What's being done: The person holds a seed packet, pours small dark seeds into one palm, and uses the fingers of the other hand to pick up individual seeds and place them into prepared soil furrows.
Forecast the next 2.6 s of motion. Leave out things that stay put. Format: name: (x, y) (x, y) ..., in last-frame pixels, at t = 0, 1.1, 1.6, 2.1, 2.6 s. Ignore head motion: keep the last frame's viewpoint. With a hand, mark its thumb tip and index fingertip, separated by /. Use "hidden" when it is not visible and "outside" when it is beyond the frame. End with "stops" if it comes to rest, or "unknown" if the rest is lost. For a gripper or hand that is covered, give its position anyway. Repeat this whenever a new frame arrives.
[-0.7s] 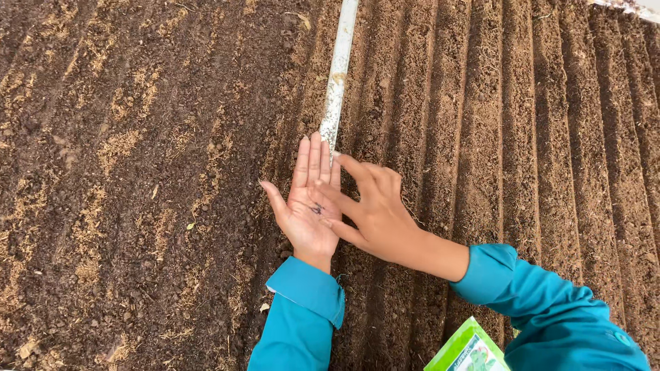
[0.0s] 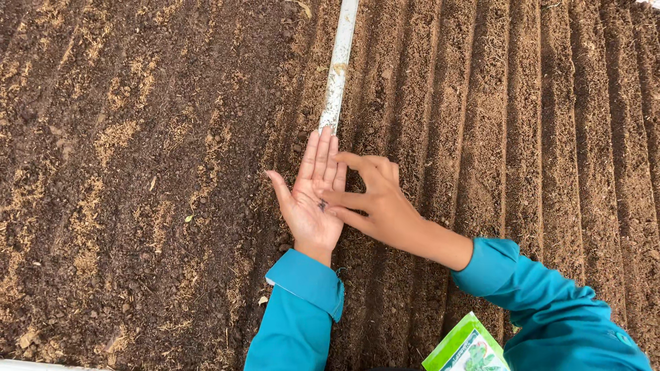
small dark seeds: (322, 206) hidden (341, 208) (342, 203) hidden
left hand: (263, 174)/(315, 132) (282, 170)/(333, 137) (318, 161)/(345, 138) (321, 156)/(345, 134) (332, 158)/(369, 141)
right hand: (333, 208)/(325, 203) (331, 209)/(338, 201) (334, 196)/(339, 189) (362, 117)/(345, 126) outside

